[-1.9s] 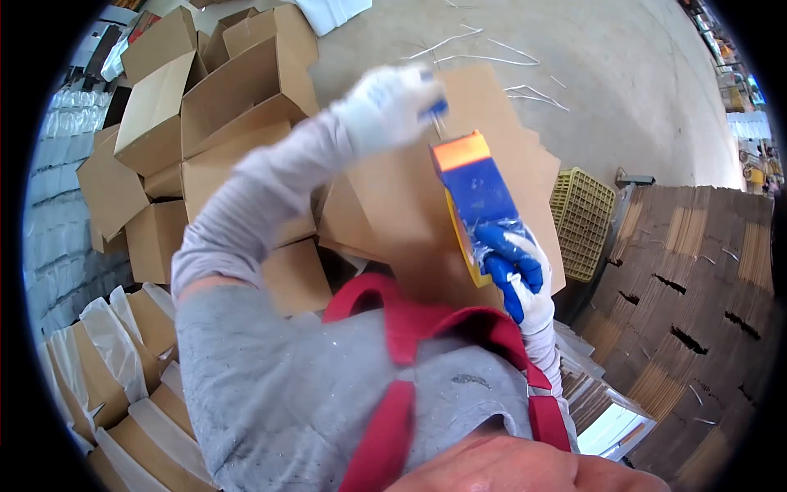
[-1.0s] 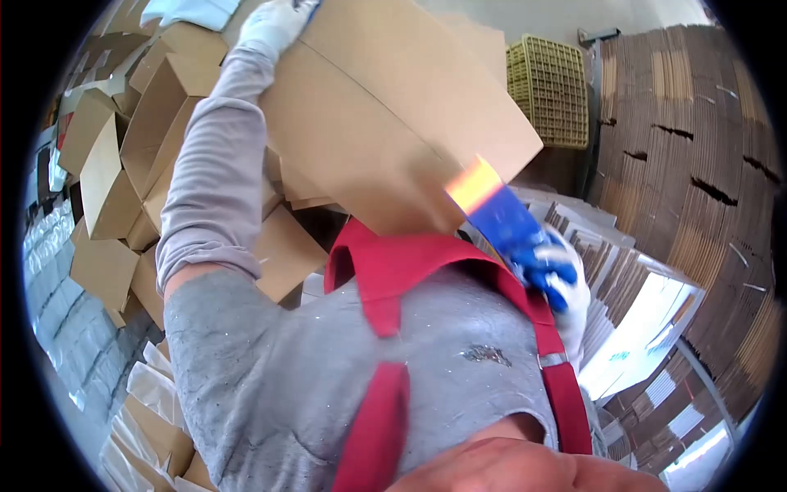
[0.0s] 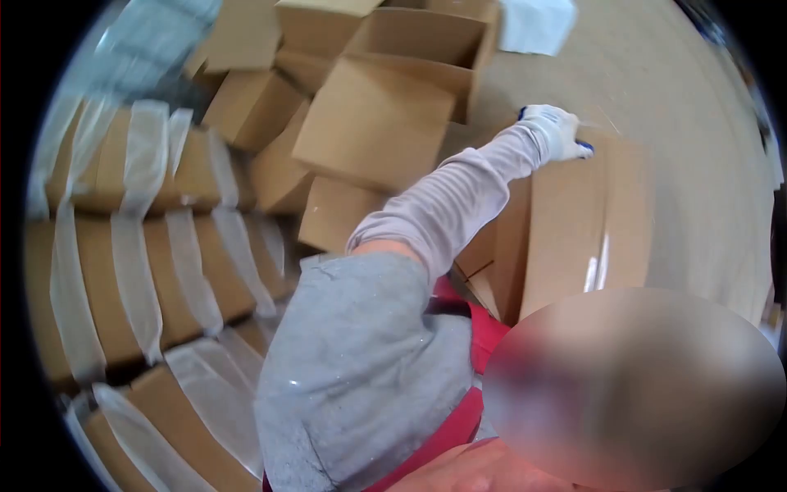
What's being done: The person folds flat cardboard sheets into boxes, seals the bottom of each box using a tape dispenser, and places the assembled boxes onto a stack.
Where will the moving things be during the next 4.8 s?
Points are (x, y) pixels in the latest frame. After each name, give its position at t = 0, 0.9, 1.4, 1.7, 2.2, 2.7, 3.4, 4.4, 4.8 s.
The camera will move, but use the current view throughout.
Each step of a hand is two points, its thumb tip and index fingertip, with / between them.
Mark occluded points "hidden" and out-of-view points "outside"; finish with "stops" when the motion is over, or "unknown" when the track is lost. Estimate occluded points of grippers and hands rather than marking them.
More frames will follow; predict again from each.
blue and orange tape dispenser: (521, 375) (515, 345) (606, 407) (695, 411) (674, 239) (666, 334) (669, 331) (636, 296) (641, 253)
brown cardboard box: (588, 221) (248, 98) stops
brown cardboard box: hidden (543, 235) (585, 271) (608, 279) (610, 274) (602, 283) (615, 284) (597, 243) (581, 232)
left hand: (587, 154)/(559, 134) (584, 223)/(600, 206) (611, 240)/(625, 227) (586, 242)/(599, 242) (590, 289)/(603, 277) (595, 270)/(632, 259) (508, 366)/(525, 350) (656, 162)/(659, 130) (644, 170)/(645, 147)
right hand: (560, 331)/(566, 333) (509, 360)/(513, 352) (590, 438)/(599, 425) (684, 448)/(696, 427) (645, 221)/(653, 215) (639, 341)/(650, 330) (647, 338)/(657, 328) (595, 303)/(608, 287) (619, 308)/(630, 289)

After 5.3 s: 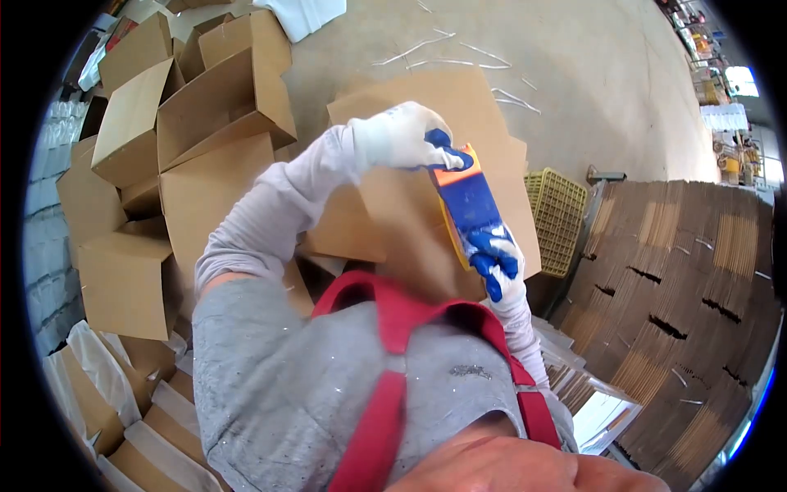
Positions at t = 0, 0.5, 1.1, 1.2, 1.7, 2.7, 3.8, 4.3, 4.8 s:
blue and orange tape dispenser: (467, 207) (471, 204) (483, 200) (482, 201) (474, 209) (460, 176) (472, 334) (475, 321) (337, 223)
brown cardboard box: (430, 184) (430, 184) (430, 184) (430, 184) (430, 184) (425, 180) (459, 225) (441, 202) (196, 177)
left hand: (457, 158)/(442, 149) (428, 118)/(427, 120) (464, 206)/(468, 180) (462, 209)/(467, 186) (453, 216)/(468, 188) (399, 65)/(388, 64) (496, 304)/(525, 283) (420, 90)/(396, 77) unknown
right hand: (477, 261)/(473, 242) (484, 264)/(483, 243) (506, 250)/(511, 228) (505, 250)/(508, 229) (467, 227)/(507, 184) (483, 208)/(483, 157) (485, 324)/(483, 310) (479, 313)/(476, 304) (360, 260)/(352, 237)

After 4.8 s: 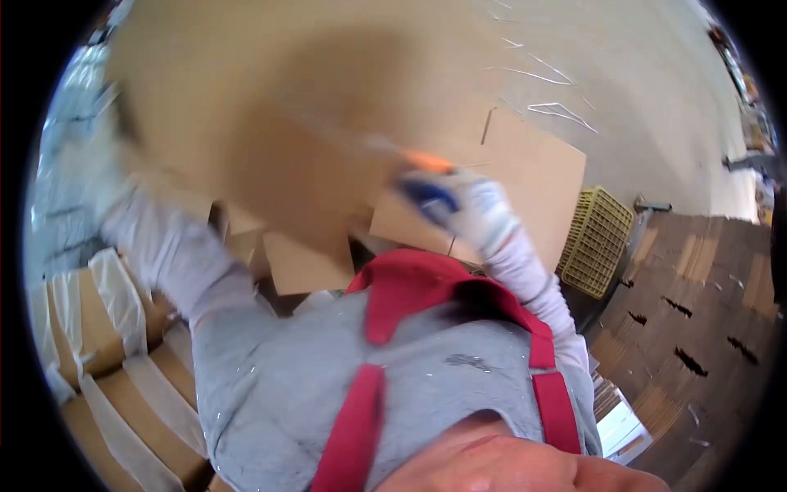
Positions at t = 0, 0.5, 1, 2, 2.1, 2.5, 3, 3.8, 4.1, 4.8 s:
blue and orange tape dispenser: (428, 182) (456, 233) (474, 243) (526, 178) (542, 162) (606, 127) (604, 157) (691, 82) (629, 20) outside
brown cardboard box: (283, 123) (184, 99) stops
brown cardboard box: (504, 178) (504, 178) (481, 162) (547, 75) (547, 75) (559, 55) (557, 62) (628, 2) (609, 4) (626, 12)
stack of flat cardboard sheets: (492, 191) (492, 191) (473, 165) (528, 93) stops
left hand: (128, 97)/(113, 92) (354, 159)/(352, 151) (401, 201)/(398, 189) (440, 135)/(442, 118) (458, 119)/(462, 102) (492, 108)/(499, 95) (541, 49)/(543, 34) outside (616, 31)/(638, 35) (604, 27)/(608, 18)
right hand: (444, 218)/(439, 198) (473, 250)/(463, 235) (484, 258)/(480, 243) (531, 203)/(533, 186) (547, 185)/(547, 172) (617, 130)/(610, 129) (616, 161)/(610, 160) (702, 88)/(693, 82) (631, 15)/(627, 19) outside

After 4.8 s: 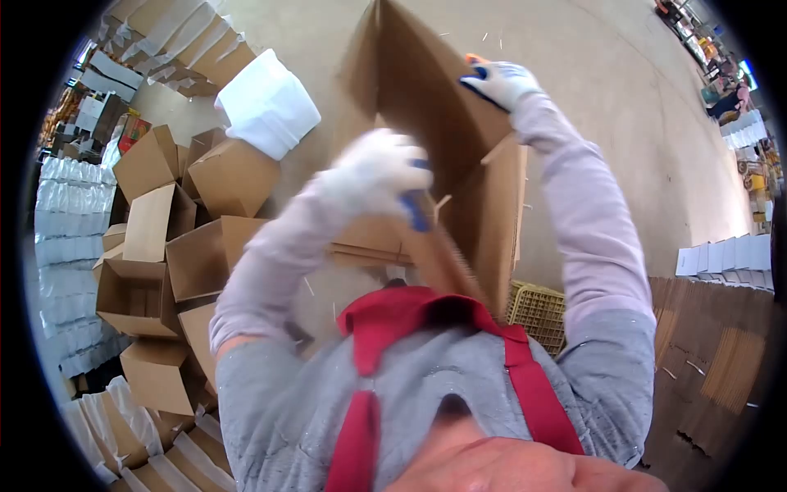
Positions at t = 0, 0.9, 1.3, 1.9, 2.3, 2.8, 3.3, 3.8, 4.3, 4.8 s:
blue and orange tape dispenser: (480, 66) (536, 127) (532, 129) (490, 153) (461, 127) (425, 147) (413, 143) (410, 131) (506, 300) (492, 293)
brown cardboard box: (437, 160) (425, 161) (405, 153) (391, 158) (410, 176) (392, 155) (392, 155) (416, 175) (439, 200) (448, 189)
left hand: (404, 209)/(409, 186) (434, 296)/(435, 267) (385, 228)/(388, 210) (341, 86)/(328, 71) (399, 84)/(379, 73) (371, 74)/(389, 95) (389, 108)/(392, 119) (362, 97)/(352, 96) (404, 89)/(388, 78) (461, 183)/(470, 156)
right hand: (463, 84)/(475, 77) (509, 145)/(514, 137) (502, 154)/(509, 145) (455, 191)/(454, 173) (482, 178)/(472, 151) (442, 182)/(431, 162) (438, 179)/(423, 156) (425, 146)/(419, 128) (523, 331)/(521, 315) (489, 287)/(484, 279)

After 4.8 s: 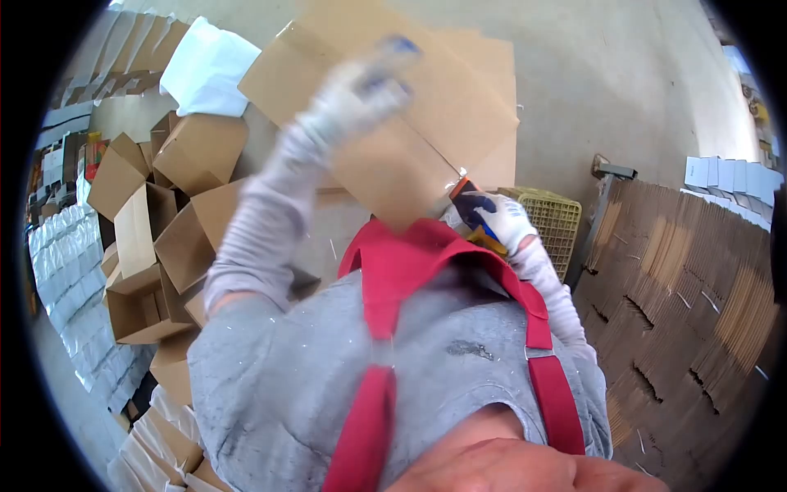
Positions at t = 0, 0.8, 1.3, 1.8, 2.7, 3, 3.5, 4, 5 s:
blue and orange tape dispenser: (477, 215) (330, 206) (420, 182) (474, 240) (367, 6) outside outside (490, 6) (423, 42)
brown cardboard box: (387, 111) (251, 314) hidden hidden hidden hidden hidden hidden hidden
brown cardboard box: hidden (373, 103) (373, 103) (394, 117) (326, 104) (337, 85) (330, 91) (337, 109) (324, 105)
left hand: (407, 98)/(414, 64) (227, 381)/(230, 392) (337, 94)/(326, 74) (367, 62)/(367, 42) (362, 131)/(391, 102) (361, 143)/(381, 113) (237, 173)/(226, 144) (405, 237)/(401, 222) (234, 31)/(211, 19)
right hand: (472, 210)/(467, 199) (342, 212)/(333, 208) (425, 195)/(419, 181) (478, 246)/(482, 234) (338, 6)/(358, 8) (281, 33)/(321, 24) (464, 23)/(468, 9) (445, 49)/(446, 33) (404, 100)/(388, 84)

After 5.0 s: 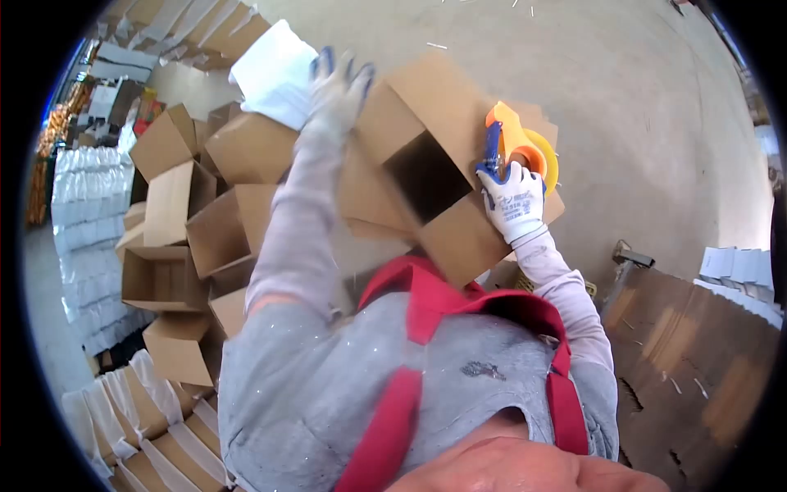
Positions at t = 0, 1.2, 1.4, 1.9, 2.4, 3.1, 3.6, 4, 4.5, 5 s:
blue and orange tape dispenser: (516, 148) (455, 150) (443, 127) (440, 136) (528, 288) hidden hidden (496, 236) (501, 299) (695, 177)
brown cardboard box: (430, 172) (426, 151) (426, 151) (450, 187) (452, 186) (474, 155) (186, 166) stops
brown cardboard box: (374, 185) (374, 185) (374, 185) (374, 185) (374, 185) (374, 185) (374, 185) (374, 185) (454, 182) (427, 143)
left hand: (374, 76)/(352, 50) (421, 112)/(432, 126) (397, 74)/(390, 75) (425, 67)/(412, 69) (498, 185)/(500, 147) (374, 93)/(355, 102) (192, 157)/(184, 133) (414, 82)/(418, 58) (434, 117)/(438, 98) (383, 129)/(403, 95)
right hand: (490, 189)/(483, 173) (486, 188)/(469, 180) (466, 157)/(453, 144) (471, 166)/(459, 151) (535, 300)/(529, 288) (511, 231)/(515, 217) (326, 210)/(308, 202) (494, 245)/(492, 231) (506, 306)/(508, 295) (702, 208)/(702, 182)

